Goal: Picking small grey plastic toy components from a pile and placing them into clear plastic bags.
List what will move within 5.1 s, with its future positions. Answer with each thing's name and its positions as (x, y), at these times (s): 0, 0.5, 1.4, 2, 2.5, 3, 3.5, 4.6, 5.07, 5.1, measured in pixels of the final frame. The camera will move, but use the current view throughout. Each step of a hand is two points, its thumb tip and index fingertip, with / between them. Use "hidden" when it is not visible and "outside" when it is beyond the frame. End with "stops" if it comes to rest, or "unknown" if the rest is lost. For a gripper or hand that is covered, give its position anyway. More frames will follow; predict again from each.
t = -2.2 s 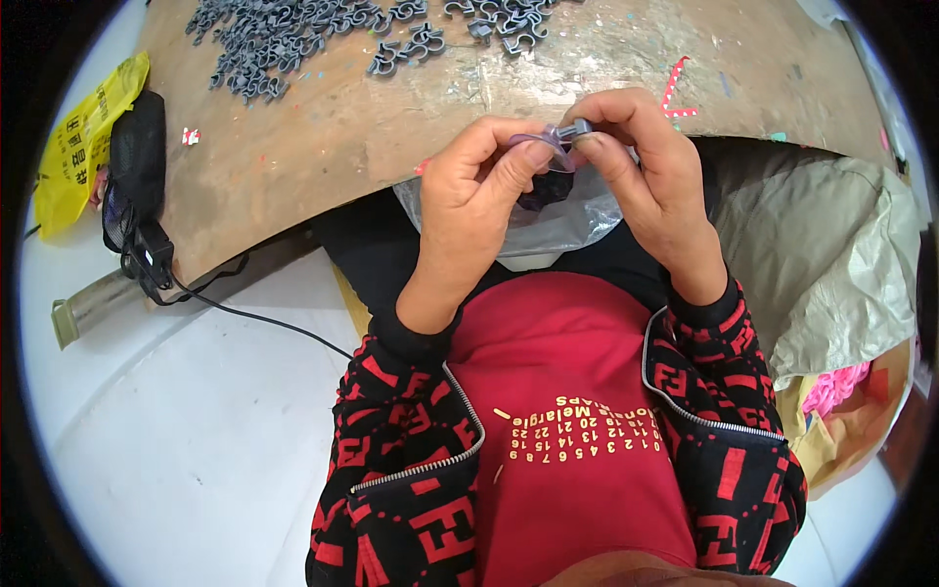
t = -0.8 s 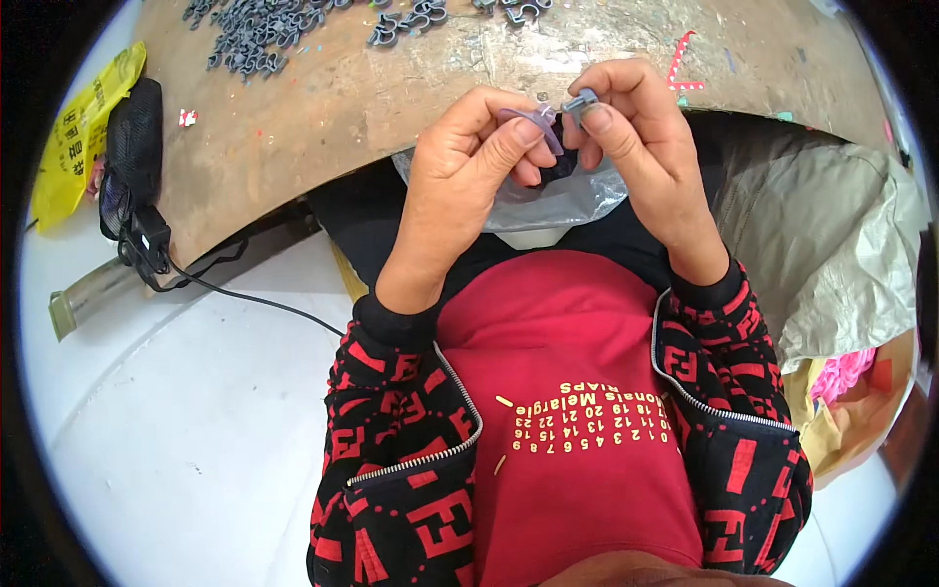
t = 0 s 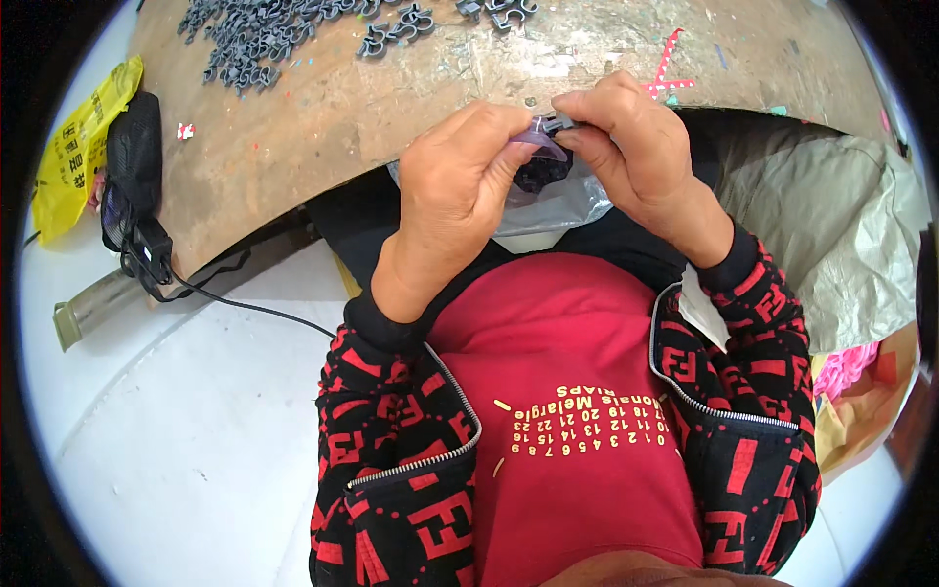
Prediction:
translucent purple suction cup: (538, 139) (524, 153) (550, 179) (548, 190) (539, 214) (505, 185) hidden hidden hidden hidden
grey plastic clip: (559, 125) (551, 141) (570, 164) (568, 168) (555, 199) (518, 176) hidden hidden hidden hidden
translucent purple suction cup: hidden hidden hidden hidden hidden hidden hidden (475, 119) (531, 110) (533, 111)
left hand: (527, 140)/(525, 126) (522, 145)/(528, 155) (526, 177)/(539, 159) (546, 182)/(544, 189) (531, 215)/(535, 207) (510, 198)/(509, 185) (500, 200)/(504, 165) (462, 108)/(466, 120) (534, 130)/(524, 112) (538, 136)/(527, 116)
right hand: (567, 135)/(565, 102) (567, 162)/(544, 129) (577, 177)/(562, 150) (570, 193)/(565, 157) (557, 221)/(560, 182) (569, 140)/(561, 120) outside (537, 47)/(522, 31) (585, 103)/(572, 67) (586, 103)/(572, 65)

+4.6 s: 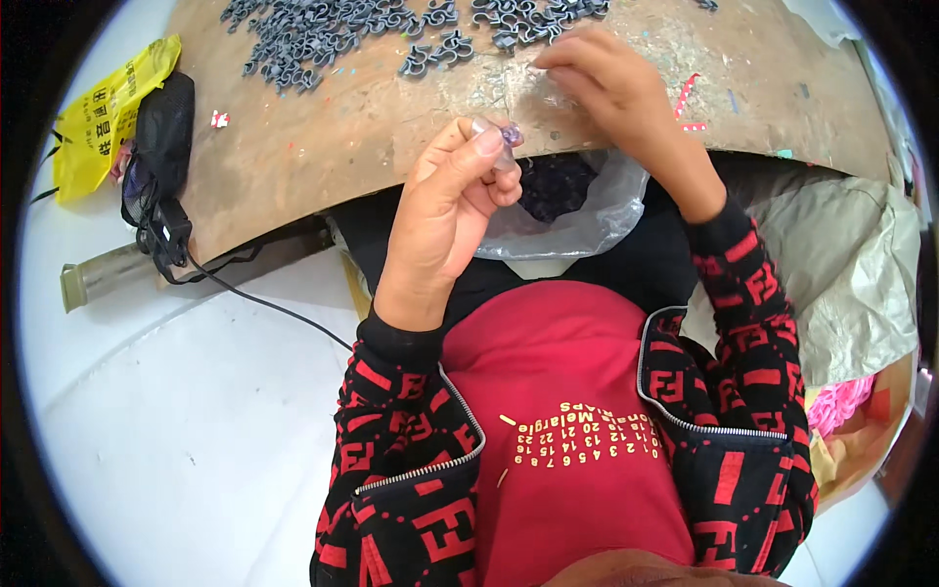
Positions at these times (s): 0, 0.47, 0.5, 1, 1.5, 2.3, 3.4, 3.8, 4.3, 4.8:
translucent purple suction cup: (500, 144) (550, 140) (552, 141) (540, 158) (552, 158) (547, 156) (558, 161) (542, 161) (546, 166) (558, 182)
grey plastic clip: hidden (586, 120) (585, 121) (557, 142) (580, 138) (574, 135) (583, 146) (558, 152) (567, 147) (569, 175)
left hand: (490, 132)/(492, 144) (551, 158)/(544, 141) (555, 163)/(546, 145) (527, 159)/(529, 150) (543, 154)/(558, 156) (538, 156)/(548, 149) (542, 168)/(540, 154) (536, 171)/(533, 156) (532, 165)/(541, 152) (549, 176)/(556, 186)
right hand: (558, 82)/(545, 66) (598, 137)/(588, 103) (599, 136)/(588, 101) (573, 153)/(558, 120) (594, 152)/(582, 112) (587, 150)/(576, 116) (595, 159)/(584, 134) (575, 155)/(563, 139) (578, 159)/(568, 129) (592, 177)/(580, 157)

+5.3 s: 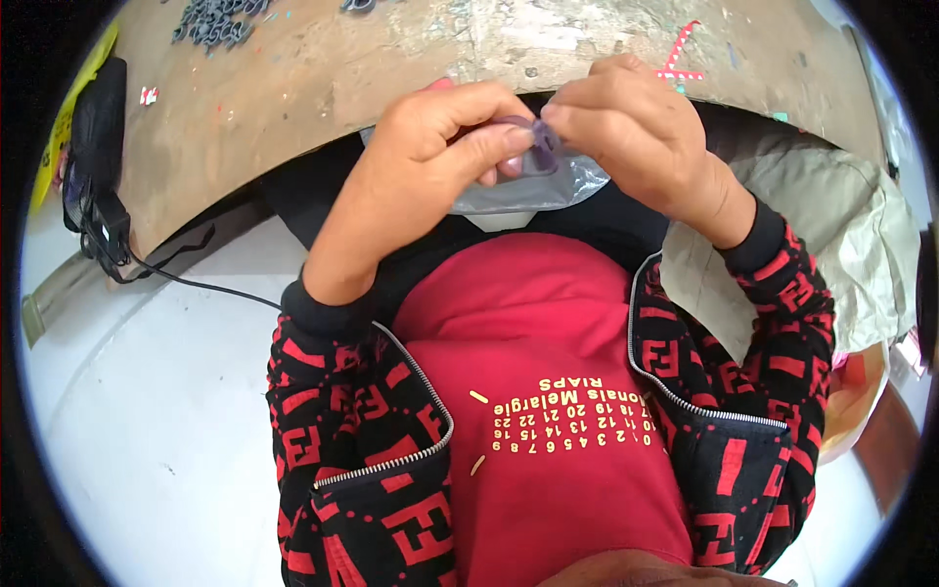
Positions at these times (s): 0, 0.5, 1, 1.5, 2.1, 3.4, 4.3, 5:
translucent purple suction cup: (536, 145) (538, 121) (560, 140) (547, 178) (561, 162) hidden hidden hidden
grey plastic clip: (556, 116) (559, 113) (580, 134) (577, 174) (590, 144) hidden hidden hidden
translucent purple suction cup: hidden hidden hidden hidden hidden hidden (521, 65) (556, 86)
grey plastic clip: hidden hidden hidden hidden hidden outside (588, 63) (578, 79)
left hand: (524, 138)/(530, 139) (529, 125)/(531, 113) (536, 140)/(540, 123) (549, 172)/(543, 181) (550, 155)/(551, 143) outside (515, 57)/(516, 42) (542, 80)/(547, 69)
right hand: (572, 123)/(566, 98) (577, 128)/(568, 100) (586, 157)/(576, 120) (583, 204)/(588, 153) (590, 169)/(585, 125) outside (615, 69)/(594, 36) (599, 93)/(590, 68)

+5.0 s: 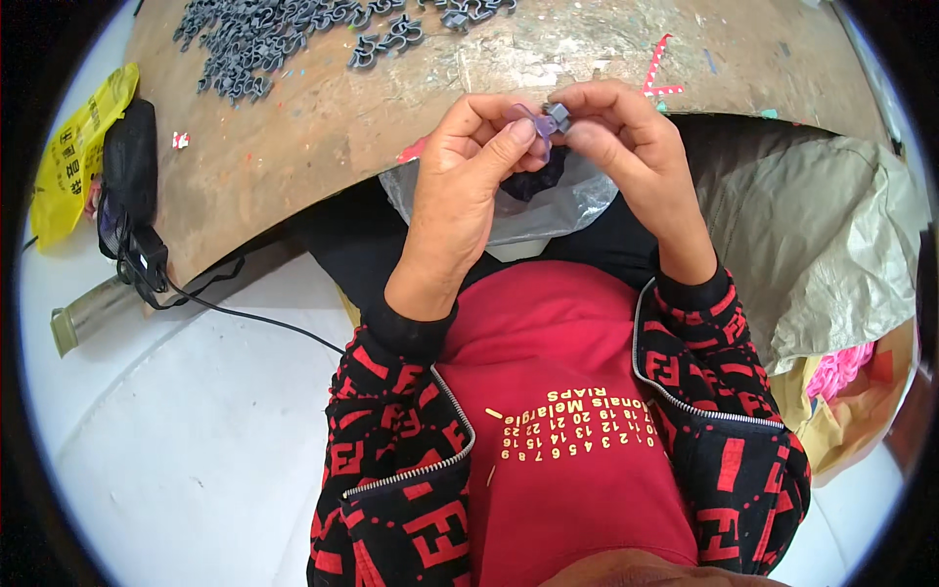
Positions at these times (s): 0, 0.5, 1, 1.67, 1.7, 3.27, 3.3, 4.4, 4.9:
translucent purple suction cup: (536, 126) (546, 144) (530, 141) (546, 145) (546, 145) (533, 146) (533, 146) (522, 180) (511, 162)
grey plastic clip: (556, 116) (571, 130) (598, 114) (571, 135) (571, 135) (557, 138) (558, 138) hidden (528, 154)
left hand: (522, 123)/(527, 112) (544, 145)/(542, 126) (527, 142)/(542, 137) (540, 152)/(538, 137) (539, 151)/(538, 136) (533, 152)/(532, 142) (532, 152)/(530, 141) (508, 183)/(505, 169) (497, 160)/(502, 145)
right hand: (576, 126)/(565, 104) (586, 145)/(577, 117) (612, 123)/(596, 90) (585, 147)/(572, 116) (584, 147)/(571, 116) (570, 151)/(561, 121) (570, 150)/(562, 120) (558, 181)/(545, 167) (548, 164)/(539, 137)

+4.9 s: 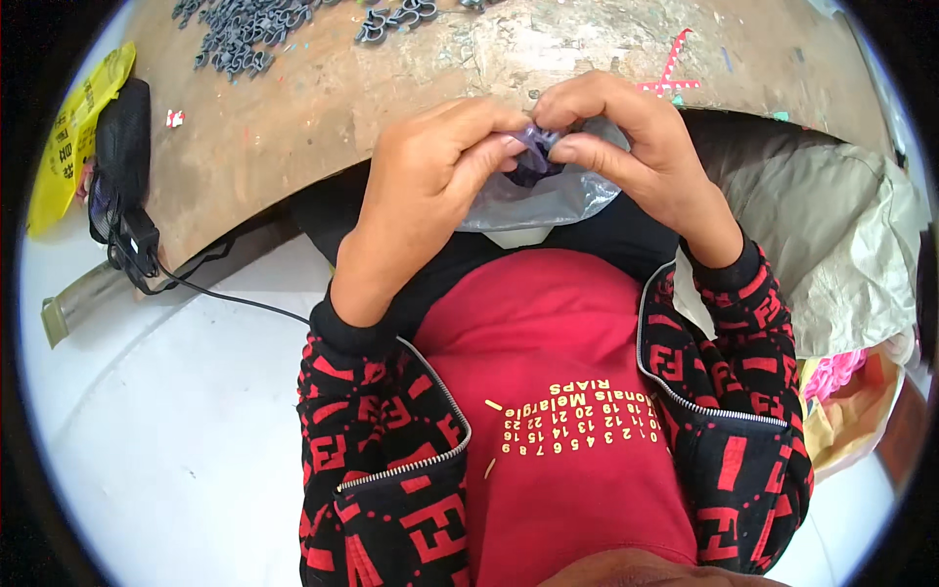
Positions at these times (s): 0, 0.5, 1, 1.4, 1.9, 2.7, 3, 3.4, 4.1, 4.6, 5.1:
translucent purple suction cup: (527, 147) (538, 185) (546, 203) (527, 168) (539, 164) (555, 233) (546, 212) hidden hidden hidden hidden
grey plastic clip: (546, 139) (566, 179) (575, 191) (560, 159) (558, 155) (574, 218) (568, 193) hidden hidden hidden hidden
translucent purple suction cup: hidden hidden hidden hidden hidden hidden hidden hidden outside (557, 28) (473, 142)
left hand: (513, 144)/(518, 129) (536, 184)/(532, 187) (550, 193)/(537, 200) (539, 166)/(530, 174) (534, 169)/(528, 157) (561, 234)/(550, 234) (551, 215)/(553, 210) (509, 192)/(509, 171) (539, 205)/(550, 184) (508, 143)/(523, 121) (478, 154)/(467, 155)
right hand: (565, 151)/(559, 122) (572, 197)/(568, 158) (583, 219)/(592, 175) (574, 193)/(576, 161) (574, 162)/(565, 150) (580, 238)/(584, 208) (579, 210)/(579, 178) outside outside (576, 28)/(565, 9) outside

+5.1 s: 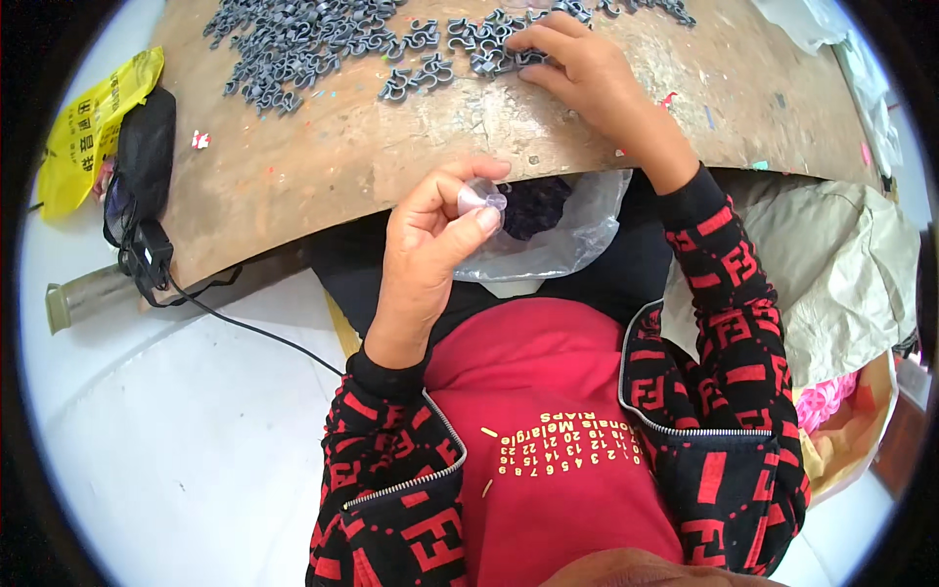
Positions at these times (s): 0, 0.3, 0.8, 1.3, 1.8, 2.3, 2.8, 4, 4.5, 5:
translucent purple suction cup: (481, 201) (500, 174) (484, 182) (506, 175) (513, 183) (516, 194) (520, 198) (524, 207) (518, 228) (525, 231)
grey plastic clip: hidden hidden (552, 89) (567, 82) (544, 173) (546, 185) (547, 184) (541, 191) (543, 216) (547, 220)
grey plastic clip: hidden hidden (533, 91) (510, 121) stops
left hand: (485, 212)/(476, 212) (472, 191)/(480, 193) (486, 184)/(481, 153) (504, 178)/(509, 158) (511, 182)/(514, 165) (512, 195)/(519, 187) (518, 206)/(517, 184) (515, 206)/(510, 202) (508, 227)/(510, 220) (506, 229)/(512, 215)
right hand: (534, 62)/(529, 43) (534, 79)/(523, 62) (547, 92)/(540, 71) (570, 87)/(559, 61) (556, 184)/(550, 154) (558, 201)/(553, 172) (559, 199)/(556, 170) (552, 194)/(553, 179) (555, 225)/(544, 200) (548, 235)/(541, 212)

